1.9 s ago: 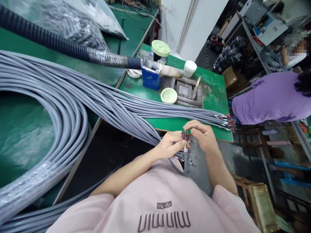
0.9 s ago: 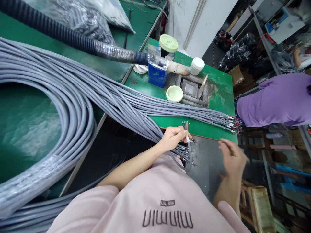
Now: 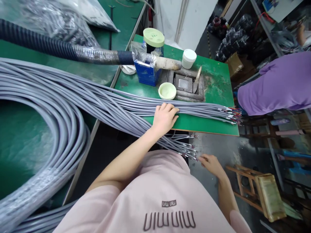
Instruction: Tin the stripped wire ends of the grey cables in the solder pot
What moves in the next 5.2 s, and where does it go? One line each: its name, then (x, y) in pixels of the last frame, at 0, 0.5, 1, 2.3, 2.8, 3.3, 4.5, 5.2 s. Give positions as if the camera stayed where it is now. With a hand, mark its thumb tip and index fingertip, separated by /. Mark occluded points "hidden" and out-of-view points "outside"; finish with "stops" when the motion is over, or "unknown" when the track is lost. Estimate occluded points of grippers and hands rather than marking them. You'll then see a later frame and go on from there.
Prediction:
grey cable with stripped wire ends: (193, 157) (205, 126) (183, 135) (181, 136) (184, 136) (189, 144) (196, 117) (202, 105)
left hand: (178, 115)/(179, 111) (179, 128)/(178, 127) (182, 125)/(184, 126) (177, 121)/(176, 121) (178, 123)/(177, 124) (187, 128)/(182, 130) (170, 114)/(172, 110) (169, 115)/(172, 113)
right hand: (199, 158)/(202, 164) (235, 125)/(228, 116) (182, 149)/(178, 148) (180, 141)/(180, 143) (182, 136)/(177, 136) (187, 128)/(183, 126) (169, 90)/(172, 94) (188, 82)/(190, 85)

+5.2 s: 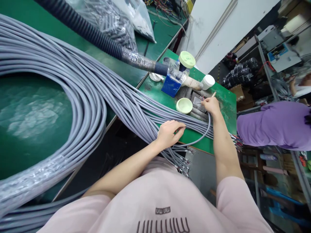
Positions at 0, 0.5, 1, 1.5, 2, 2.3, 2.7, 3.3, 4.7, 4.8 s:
grey cable with stripped wire ends: (209, 126) (208, 125) (208, 125) (211, 141) (201, 161) (200, 161) (197, 159) (195, 169) (192, 171) (193, 171)
left hand: (183, 129)/(186, 129) (184, 129)/(185, 128) (184, 129)/(185, 128) (184, 129)/(186, 129) (192, 136)/(193, 136) (193, 139)/(194, 137) (196, 142)/(199, 143) (199, 156)/(199, 159) (199, 158)/(197, 159) (199, 159)/(197, 159)
right hand: (202, 103)/(202, 105) (202, 103)/(202, 104) (201, 103)/(201, 104) (204, 114)/(207, 121) (193, 133)/(195, 142) (197, 141)/(195, 131) (196, 144)/(195, 132) (200, 139)/(199, 141) (199, 142)/(199, 145) (200, 142)/(199, 146)

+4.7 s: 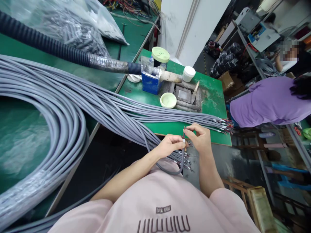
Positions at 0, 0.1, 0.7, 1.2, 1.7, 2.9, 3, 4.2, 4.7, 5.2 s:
grey cable with stripped wire ends: (183, 159) (183, 159) (183, 157) (183, 158) (180, 158) (197, 100) (196, 99) (208, 91) (211, 93) (206, 132)
left hand: (187, 145)/(187, 147) (188, 146)/(188, 148) (186, 144)/(183, 146) (183, 141)/(183, 142) (178, 132)/(179, 138) (144, 108)/(147, 107) (145, 108)/(147, 107) (145, 109)/(147, 108) (145, 109)/(147, 108) (177, 127)/(179, 123)
right hand: (186, 131)/(186, 133) (187, 130)/(186, 134) (187, 129)/(190, 135) (190, 134)/(188, 140) (184, 149)/(178, 147) (174, 86)/(172, 90) (173, 85)/(171, 90) (196, 79)/(193, 83) (198, 81)/(194, 84) (200, 124)/(195, 120)

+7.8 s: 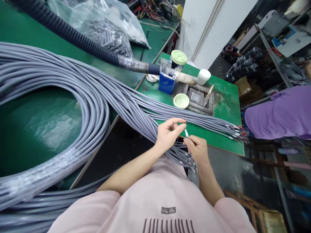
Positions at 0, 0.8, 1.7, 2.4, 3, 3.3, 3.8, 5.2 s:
grey cable with stripped wire ends: (189, 144) (186, 140) (194, 151) (196, 155) (194, 154) (194, 155) (195, 153) (193, 147)
left hand: (186, 124)/(184, 122) (183, 122)/(180, 124) (188, 137)/(190, 138) (190, 141)/(192, 142) (189, 131)/(187, 132) (188, 131)/(186, 131) (188, 130)/(187, 131) (185, 125)/(183, 126)
right hand: (185, 139)/(184, 146) (181, 138)/(187, 148) (190, 131)/(187, 138) (190, 131)/(186, 138) (195, 130)/(192, 133) (192, 134)/(189, 133) (191, 133)/(188, 132) (186, 125)/(187, 128)

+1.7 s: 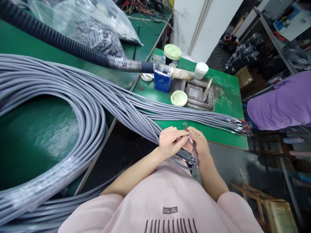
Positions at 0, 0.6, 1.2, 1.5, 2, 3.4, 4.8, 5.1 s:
grey cable with stripped wire ends: (195, 150) (197, 154) (194, 153) (194, 154) (196, 152) (194, 146) (207, 110) (207, 109)
left hand: (188, 136)/(190, 136) (189, 139)/(192, 140) (188, 130)/(186, 130) (187, 130)/(185, 130) (187, 129)/(186, 130) (184, 123)/(182, 124) (168, 111)/(170, 110) (169, 111)/(170, 110)
right hand: (189, 130)/(186, 137) (189, 129)/(185, 137) (194, 128)/(192, 131) (192, 133)/(189, 131) (190, 131)/(187, 131) (184, 124)/(186, 126) (181, 98)/(183, 98) (181, 99)/(183, 99)

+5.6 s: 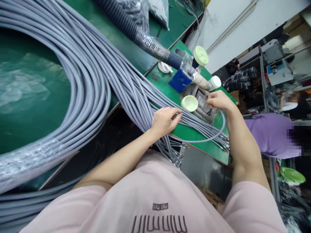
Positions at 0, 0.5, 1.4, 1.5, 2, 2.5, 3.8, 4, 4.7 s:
grey cable with stripped wire ends: (224, 123) (218, 119) (227, 142) (227, 146) (223, 156) (220, 164) (207, 146) (206, 145) (197, 152)
left hand: (180, 115)/(181, 114) (180, 115)/(181, 115) (180, 115)/(180, 115) (180, 115)/(180, 115) (180, 116)/(179, 116) (179, 116)/(179, 115) (195, 136)/(193, 135) (194, 136)/(196, 132) (196, 149)/(195, 143)
right hand: (207, 103)/(209, 104) (208, 102)/(209, 103) (212, 116)/(217, 119) (212, 120)/(217, 124) (211, 130)/(213, 131) (212, 136)/(213, 138) (207, 146)/(202, 139) (205, 150)/(201, 146) (195, 156)/(188, 149)

